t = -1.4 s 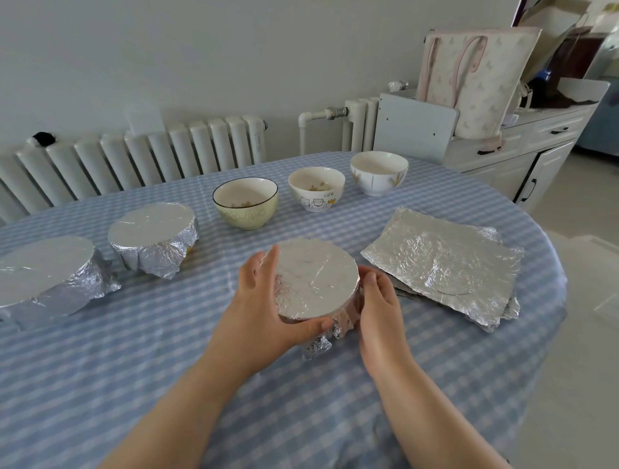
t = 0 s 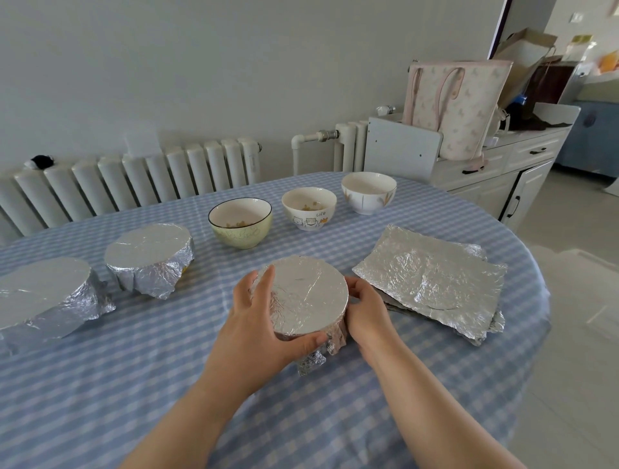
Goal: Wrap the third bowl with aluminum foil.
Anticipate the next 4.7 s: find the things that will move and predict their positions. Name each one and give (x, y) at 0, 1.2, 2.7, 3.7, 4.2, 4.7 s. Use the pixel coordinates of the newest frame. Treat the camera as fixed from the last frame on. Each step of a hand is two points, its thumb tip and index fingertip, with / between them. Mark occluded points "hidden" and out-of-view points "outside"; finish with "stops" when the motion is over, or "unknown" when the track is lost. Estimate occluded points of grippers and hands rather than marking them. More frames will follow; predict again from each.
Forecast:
left hand: (326, 338)/(270, 260) (333, 344)/(266, 264) (310, 316)/(261, 267) (319, 335)/(267, 256) stops
right hand: (342, 299)/(331, 283) (345, 270)/(318, 283) (359, 266)/(327, 287) (344, 299)/(341, 291) (345, 295)/(341, 291) (345, 301)/(345, 290)

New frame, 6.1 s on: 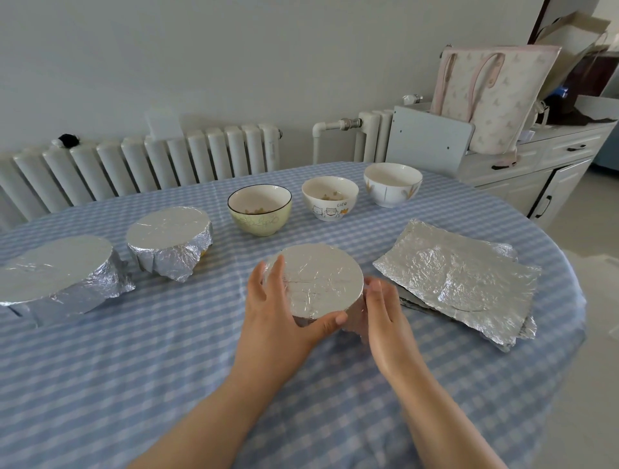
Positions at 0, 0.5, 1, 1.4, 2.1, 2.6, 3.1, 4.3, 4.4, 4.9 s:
foil-covered bowl: (316, 288) (315, 285) (309, 280) (307, 280) (314, 282) stops
left hand: (347, 320)/(279, 252) (346, 323)/(276, 250) (336, 312)/(271, 253) (334, 309)/(272, 255) (344, 316)/(278, 251) (341, 326)/(283, 258) (340, 326)/(282, 256) (335, 317)/(281, 251) (333, 317)/(275, 248) (332, 312)/(286, 253)
right hand: (369, 278)/(352, 281) (336, 304)/(350, 271) (349, 282)/(348, 283) (352, 273)/(351, 280) (356, 278)/(361, 275) (359, 277)/(355, 268) (373, 278)/(358, 280) (382, 272)/(352, 279) (374, 275)/(351, 281) (337, 293)/(358, 284)

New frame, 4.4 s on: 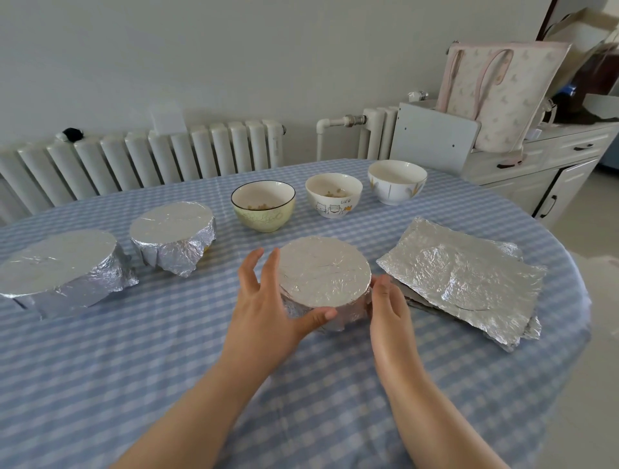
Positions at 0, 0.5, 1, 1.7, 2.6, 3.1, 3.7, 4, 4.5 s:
left hand: (337, 314)/(279, 244) (336, 309)/(290, 249) (333, 305)/(294, 251) (335, 305)/(291, 248) (336, 304)/(283, 243) (333, 305)/(279, 248) (336, 307)/(275, 248) (329, 309)/(274, 237) (332, 306)/(279, 244)
right hand: (378, 272)/(355, 279) (340, 291)/(362, 281) (362, 279)/(364, 286) (369, 281)/(360, 284) (360, 299)/(368, 283) (372, 273)/(370, 280) (368, 285)/(351, 272) (353, 283)/(366, 273) (353, 290)/(355, 292)

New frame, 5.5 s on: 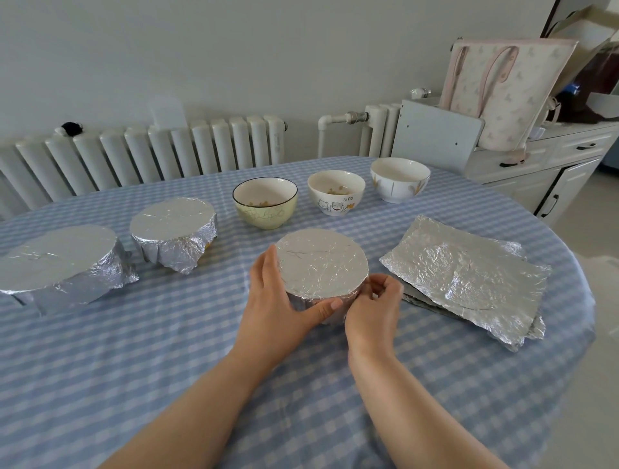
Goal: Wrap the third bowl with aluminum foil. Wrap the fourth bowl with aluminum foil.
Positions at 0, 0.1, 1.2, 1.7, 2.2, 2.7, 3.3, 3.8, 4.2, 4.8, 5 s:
foil-covered bowl: (321, 274) (321, 274) (318, 274) (320, 267) (325, 246) (314, 242) (269, 208) stops
pale green bowl with dark rim: (265, 202) (265, 202) (265, 202) (265, 202) (265, 202) (262, 194) (233, 152) (278, 196) (323, 266) (341, 292) (340, 294)
left hand: (342, 305)/(275, 241) (341, 305)/(275, 240) (277, 274)/(263, 271) (275, 271)/(280, 273) (258, 201)/(255, 221) (258, 193)/(253, 206) (222, 160)/(221, 176) (254, 202)/(261, 216) (285, 264)/(295, 275) (298, 277)/(309, 294) (293, 273)/(299, 302)
right hand: (365, 287)/(366, 275) (362, 298)/(368, 273) (359, 270)/(346, 281) (359, 266)/(345, 272) (358, 249)/(348, 255) (344, 245)/(339, 252) (288, 207)/(294, 221) (315, 236)/(315, 242) (377, 288)/(402, 260) (405, 274)/(402, 275) (414, 267)/(410, 261)

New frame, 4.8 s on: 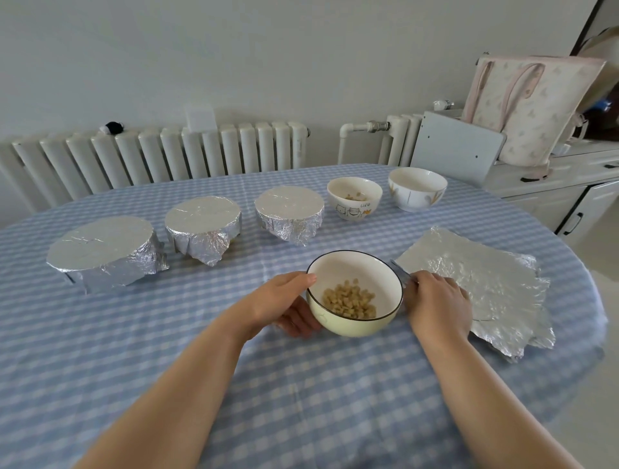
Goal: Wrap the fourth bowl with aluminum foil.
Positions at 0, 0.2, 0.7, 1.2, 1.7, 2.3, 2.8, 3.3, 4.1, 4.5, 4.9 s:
aluminum foil sheet: (477, 286) (471, 282) (417, 240) (355, 280) (355, 286) (345, 288) (351, 291) (352, 295) (357, 291) (354, 287) (353, 287)
left hand: (314, 275)/(324, 292) (310, 271)/(314, 298) (303, 262)/(311, 290) (264, 248)/(274, 257) (338, 250)/(342, 220) (334, 277)/(344, 242) (345, 278)/(349, 247) (365, 305)/(355, 249) (360, 336)/(359, 258) (357, 332)/(305, 243) (343, 345)/(303, 251)
right hand: (416, 280)/(414, 281) (425, 273)/(422, 268) (407, 265)/(395, 248) (323, 333)/(317, 304) (370, 252)/(354, 226) (343, 277)/(343, 246) (356, 274)/(354, 245) (342, 331)/(332, 240) (362, 338)/(375, 245) (360, 331)/(388, 246) (357, 329)/(403, 243)

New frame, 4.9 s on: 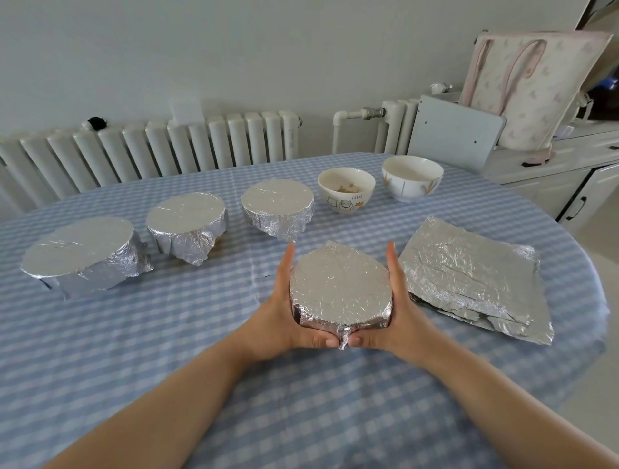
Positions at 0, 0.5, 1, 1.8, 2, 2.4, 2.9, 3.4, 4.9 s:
left hand: (332, 347)/(290, 249) (343, 353)/(307, 260) (297, 289)/(283, 239) (377, 316)/(358, 253) (376, 329)/(358, 253) (379, 328)/(360, 253) stops
right hand: (343, 333)/(393, 239) (351, 345)/(385, 250) (402, 305)/(405, 237) (374, 288)/(370, 263) (375, 268)/(365, 267) (387, 271)/(372, 274) (389, 280)/(376, 265) (387, 287)/(379, 276) (390, 294)/(373, 296)

